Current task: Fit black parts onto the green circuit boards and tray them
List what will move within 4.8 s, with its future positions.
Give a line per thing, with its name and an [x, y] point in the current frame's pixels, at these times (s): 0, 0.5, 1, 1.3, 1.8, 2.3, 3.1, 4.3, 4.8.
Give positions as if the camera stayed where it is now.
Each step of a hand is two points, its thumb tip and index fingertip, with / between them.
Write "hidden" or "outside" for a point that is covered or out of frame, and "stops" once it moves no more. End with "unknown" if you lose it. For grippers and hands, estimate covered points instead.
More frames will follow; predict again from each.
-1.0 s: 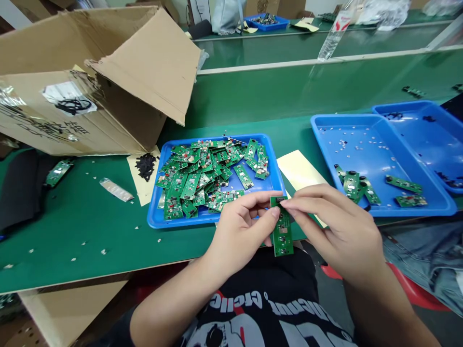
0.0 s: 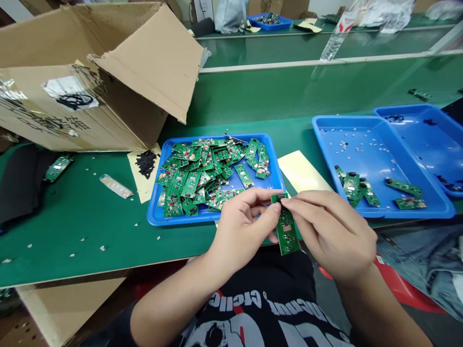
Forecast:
green circuit board: [286, 226] [274, 218] [269, 202] [267, 204] [268, 232] [263, 185] [277, 170] [284, 190] [288, 201]
thin black foam strip: hidden [298, 201] [301, 200] [290, 199] [301, 198] [312, 198] hidden hidden hidden
left hand: [285, 207]/[286, 200] [278, 200]/[279, 201] [277, 192]/[280, 193] [281, 204]/[284, 210] [286, 228]/[290, 204] [294, 231]/[275, 204] [269, 198]/[269, 180] [293, 204]/[305, 179] [288, 184]/[282, 191]
right hand: [293, 208]/[281, 211] [290, 202]/[284, 197] [292, 201]/[285, 204] [300, 200]/[291, 201] [300, 220]/[284, 227] [294, 197]/[284, 195] [295, 200]/[293, 205] [309, 194]/[297, 202] [307, 191]/[298, 196]

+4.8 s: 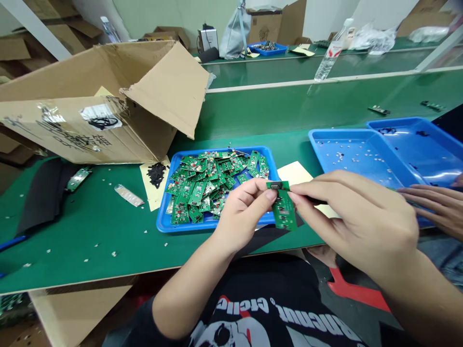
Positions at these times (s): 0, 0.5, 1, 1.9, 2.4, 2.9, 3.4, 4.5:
green circuit board: [283, 205] [272, 202] [269, 180] [268, 182] [295, 182] [284, 194] [286, 193] [321, 199]
thin black foam strip: hidden [292, 193] hidden hidden hidden hidden [313, 203] hidden
left hand: [282, 191]/[278, 198] [280, 197]/[288, 197] [249, 158]/[260, 154] [282, 226]/[281, 217] [291, 224]/[281, 188] [278, 209]/[290, 190] [285, 202]/[296, 191] [312, 190]/[320, 189]
right hand: [298, 197]/[290, 201] [301, 195]/[288, 192] [296, 202]/[289, 205] [297, 208]/[290, 215] [293, 204]/[282, 204] [296, 206]/[289, 214] [299, 199]/[296, 210] [421, 168]/[417, 160]

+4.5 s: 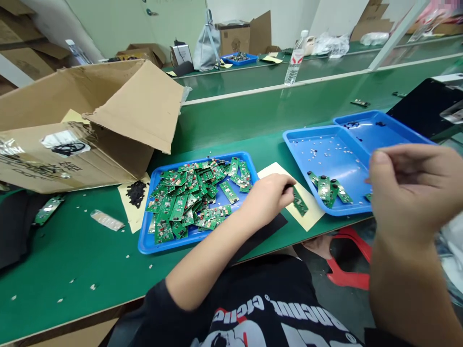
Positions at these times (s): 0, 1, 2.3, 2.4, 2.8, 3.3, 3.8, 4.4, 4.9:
green circuit board: hidden hidden [259, 220] [261, 227] [264, 238] [271, 238] [266, 237] [253, 247] [250, 197]
thin black foam strip: hidden [293, 194] [288, 215] [287, 211] [281, 214] hidden hidden hidden [294, 202]
left hand: [289, 191]/[296, 190] [248, 194]/[246, 182] [266, 217]/[257, 193] [267, 219]/[263, 195] [266, 219]/[266, 210] [268, 221]/[276, 206] [264, 217]/[272, 209] [268, 229]/[271, 184] [221, 182]/[231, 174]
right hand: [368, 164]/[364, 156] [294, 199]/[290, 195] [276, 211]/[278, 177] [276, 212]/[267, 188] [282, 228]/[267, 210] [277, 226]/[260, 209] [273, 221]/[257, 205] [284, 221]/[266, 231] [276, 203]/[272, 210]

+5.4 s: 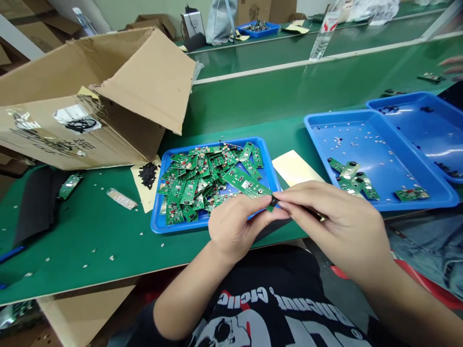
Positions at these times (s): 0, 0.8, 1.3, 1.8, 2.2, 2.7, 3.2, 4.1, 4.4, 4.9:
green circuit board: [248, 185] [249, 185] [276, 178] [272, 178] [271, 176] [280, 199] [265, 191] [248, 163] [249, 155] [248, 154]
thin black foam strip: [310, 210] [312, 206] [309, 213] [310, 202] [311, 194] [313, 184] [313, 169] hidden hidden hidden
left hand: [285, 209]/[270, 203] [284, 225]/[267, 208] [300, 246]/[271, 184] [298, 210]/[278, 169] [291, 193]/[268, 177] [268, 181]/[287, 176] [265, 192]/[270, 161] [243, 192]/[243, 158] [251, 177]/[249, 167] [251, 177]/[251, 166]
right hand: [286, 203]/[274, 203] [293, 201]/[277, 207] [284, 205]/[272, 213] [288, 190]/[279, 202] [287, 184]/[274, 175] [291, 175]/[285, 186] [300, 168]/[287, 161] [279, 186]/[274, 184] [271, 191]/[259, 185] [280, 183]/[269, 187]

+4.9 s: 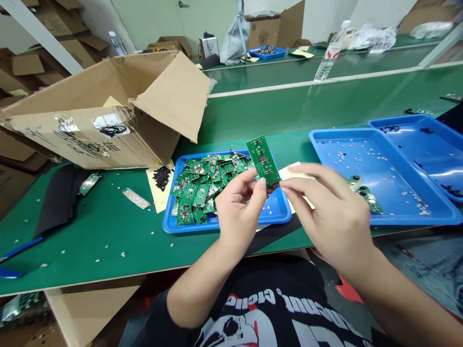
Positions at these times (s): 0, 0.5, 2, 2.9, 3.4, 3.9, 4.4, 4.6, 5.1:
green circuit board: [263, 161] [269, 167] [291, 180] [344, 180] hidden hidden hidden hidden hidden
thin black foam strip: hidden hidden hidden [395, 179] [322, 186] [270, 191] [199, 203] [155, 183] hidden
left hand: [265, 181]/[264, 172] [272, 184]/[270, 177] [277, 194]/[294, 174] [331, 182]/[338, 174] [371, 193]/[373, 202] [271, 191]/[269, 188] [199, 203]/[197, 201] [169, 185]/[167, 183] [162, 188]/[157, 191]
right hand: [291, 188]/[281, 191] [296, 190]/[280, 194] [294, 189]/[287, 191] [399, 187]/[393, 176] unknown

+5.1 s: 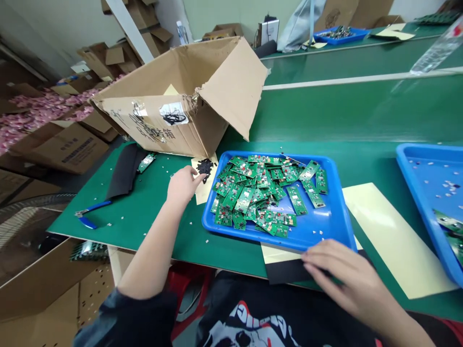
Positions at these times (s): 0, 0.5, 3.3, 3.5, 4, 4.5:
green circuit board: [297, 200] [297, 200] hidden [351, 226] [308, 324] [328, 293]
black foam sheet with yellow backing: [307, 269] [321, 265] [300, 275] stops
thin black foam strip: hidden hidden hidden [379, 299] [354, 288] [361, 305]
left hand: [205, 177]/[200, 179] [278, 290]/[282, 301] [306, 203]/[306, 203] [337, 242]/[339, 225] [300, 334]/[307, 327] [335, 296]/[339, 282]
right hand: [309, 267]/[301, 264] [276, 274]/[265, 256] unknown

